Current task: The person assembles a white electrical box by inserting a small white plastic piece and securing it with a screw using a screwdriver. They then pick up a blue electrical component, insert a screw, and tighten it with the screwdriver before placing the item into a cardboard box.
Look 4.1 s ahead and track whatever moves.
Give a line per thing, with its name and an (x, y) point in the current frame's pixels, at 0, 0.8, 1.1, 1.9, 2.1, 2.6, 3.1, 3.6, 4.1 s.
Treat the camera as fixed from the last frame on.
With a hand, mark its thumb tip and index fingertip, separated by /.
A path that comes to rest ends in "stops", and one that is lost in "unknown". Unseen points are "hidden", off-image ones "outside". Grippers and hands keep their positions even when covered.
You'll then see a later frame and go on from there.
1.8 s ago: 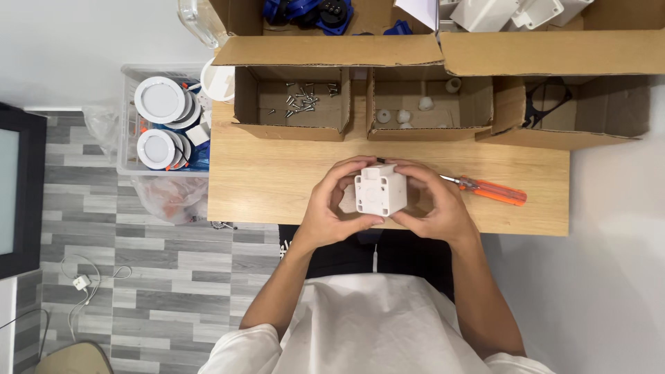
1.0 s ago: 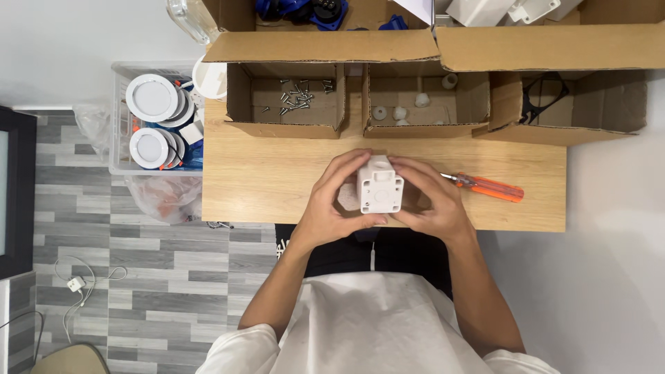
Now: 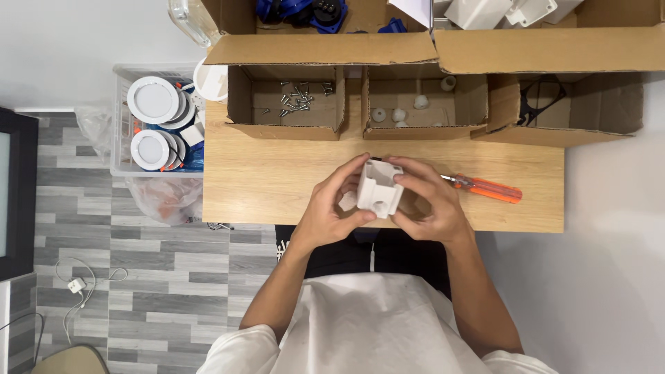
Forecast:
white plastic box housing: (379, 188) (384, 188) (381, 183) (385, 188) (381, 188) (382, 195) (378, 202) (401, 170) outside
left hand: (378, 219)/(365, 155) (384, 220)/(370, 159) (371, 204)/(365, 158) (382, 215)/(372, 166) (385, 220)/(372, 162) (388, 230)/(372, 169) (370, 218)/(366, 197) (369, 200)/(350, 171) (377, 209)/(375, 186)
right hand: (387, 203)/(392, 177) (382, 217)/(398, 162) (380, 213)/(392, 170) (392, 210)/(405, 167) (381, 210)/(396, 171) (379, 210)/(390, 177) (379, 215)/(380, 173) (401, 194)/(410, 159) outside

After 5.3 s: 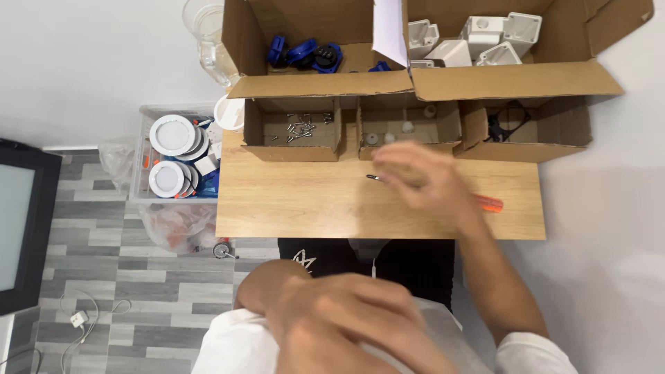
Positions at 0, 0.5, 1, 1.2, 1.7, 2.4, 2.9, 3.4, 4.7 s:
white and blue socket box: hidden hidden hidden hidden hidden (208, 182) (208, 182) (208, 182) (247, 192)
left hand: (368, 332)/(411, 344) outside/(386, 371) (366, 372)/(370, 373) outside/(360, 373) (364, 370)/(368, 369) (284, 355)/(333, 353) (190, 163)/(193, 173) (210, 166)/(203, 169) (259, 215)/(226, 179)
right hand: (382, 172)/(376, 158) (357, 208)/(351, 195) (356, 208)/(352, 194) (357, 207)/(352, 193) (357, 206)/(352, 192) (356, 204)/(350, 191) (348, 202)/(344, 189) (341, 196)/(337, 185) (352, 205)/(345, 193)

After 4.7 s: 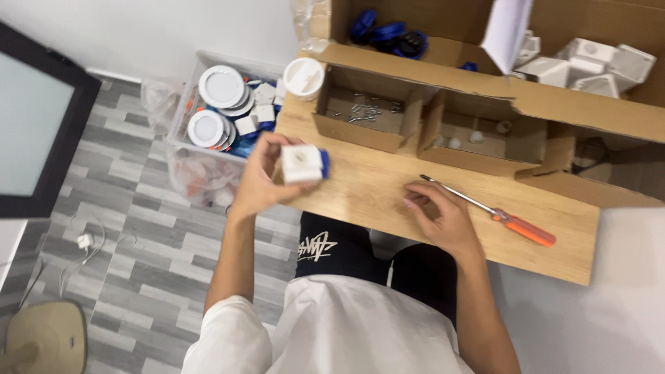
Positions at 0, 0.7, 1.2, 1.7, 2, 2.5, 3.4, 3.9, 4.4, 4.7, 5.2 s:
white and blue socket box: (304, 164) (409, 200) stops
small white plastic cap: (300, 159) (408, 196) stops
left hand: (314, 189)/(291, 146) (402, 218)/(416, 179) (407, 200)/(419, 189) (412, 203)/(415, 191) (419, 208)/(418, 180) (418, 208)/(405, 195) (418, 208)/(403, 193) (418, 208)/(409, 187) (418, 208)/(406, 193) (418, 208)/(402, 198) (418, 209)/(412, 189)
right hand: (407, 203)/(404, 189) (406, 217)/(419, 181) stops

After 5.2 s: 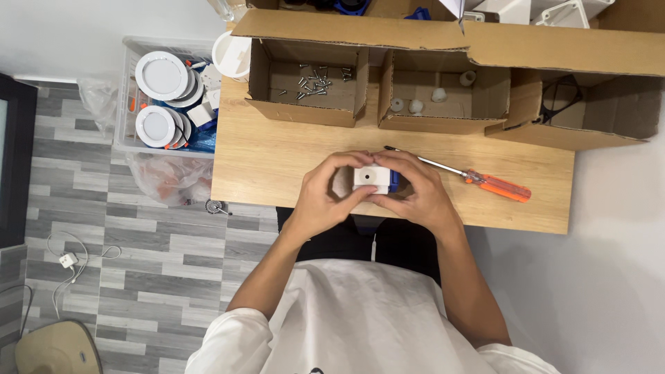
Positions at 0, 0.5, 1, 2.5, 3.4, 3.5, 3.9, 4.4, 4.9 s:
small white plastic cap: (367, 176) (362, 176) (364, 167) (361, 161) (360, 145) (364, 133) (403, 98) (436, 82) (436, 82)
left hand: (376, 190)/(366, 169) (371, 185)/(372, 164) (374, 180)/(364, 162) (376, 173)/(371, 148) (366, 152)/(370, 129) (378, 143)/(374, 132) (419, 112)/(411, 110) (409, 155)/(410, 146) (398, 198)/(395, 171)
right hand: (368, 195)/(375, 161) (367, 196)/(375, 160) (367, 197)/(375, 162) (365, 198)/(372, 162) (365, 198)/(373, 159) (366, 198)/(374, 160) (366, 197)/(374, 160) (372, 198)/(387, 163) (471, 199)/(490, 176)

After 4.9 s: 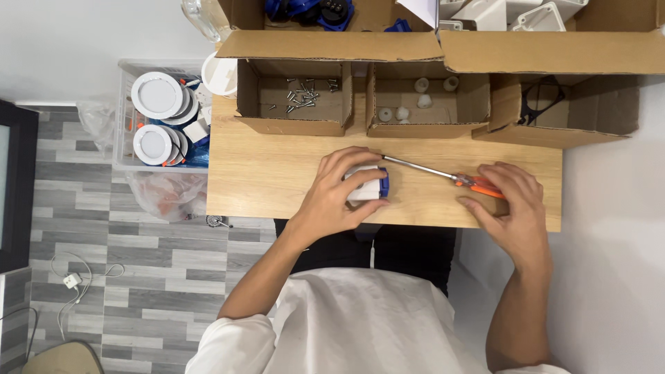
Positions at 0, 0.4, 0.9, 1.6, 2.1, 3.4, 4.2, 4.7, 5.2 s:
white and blue socket box: (367, 184) (359, 170) stops
orange-handled screwdriver: (458, 179) (479, 187) (475, 202) (468, 201) stops
left hand: (389, 200)/(384, 174) (379, 189)/(377, 163) stops
right hand: (464, 198)/(480, 174) (492, 203)/(510, 190) (510, 210)/(521, 203) (505, 199)/(505, 201) (501, 202)/(501, 201) (490, 212)/(505, 193) (500, 193)/(490, 193) (492, 212)/(506, 201) (495, 207)/(500, 199)

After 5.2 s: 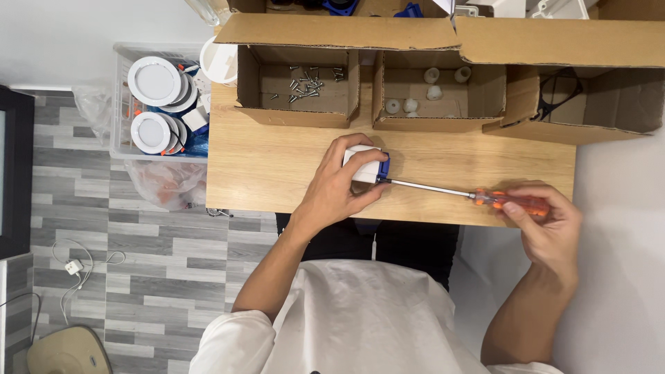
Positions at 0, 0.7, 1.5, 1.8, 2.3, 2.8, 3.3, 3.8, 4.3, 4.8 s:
orange-handled screwdriver: (475, 195) (476, 195) (479, 194) (476, 197) (479, 196) (477, 199) (487, 201) (478, 205) (488, 205) (495, 202)
small metal screw: hidden hidden (384, 180) (384, 180) (384, 180) (384, 180) (390, 181) (380, 187) (363, 184) (320, 93)
left hand: (389, 184)/(383, 156) (390, 184)/(384, 156) (389, 185)/(384, 155) (390, 185)/(383, 155) (390, 185)/(384, 155) (388, 184)/(384, 156) (392, 188)/(382, 151) (386, 197)/(383, 174) (368, 185)/(375, 180) (325, 103)/(327, 89)
right hand: (506, 204)/(512, 196) (507, 203)/(511, 196) (511, 209)/(523, 199) (514, 198)/(503, 193) (503, 218)/(521, 200) (506, 210)/(510, 200) (513, 219)/(526, 216) (505, 223)/(520, 218) (514, 225)/(529, 219) (521, 223)/(536, 220)

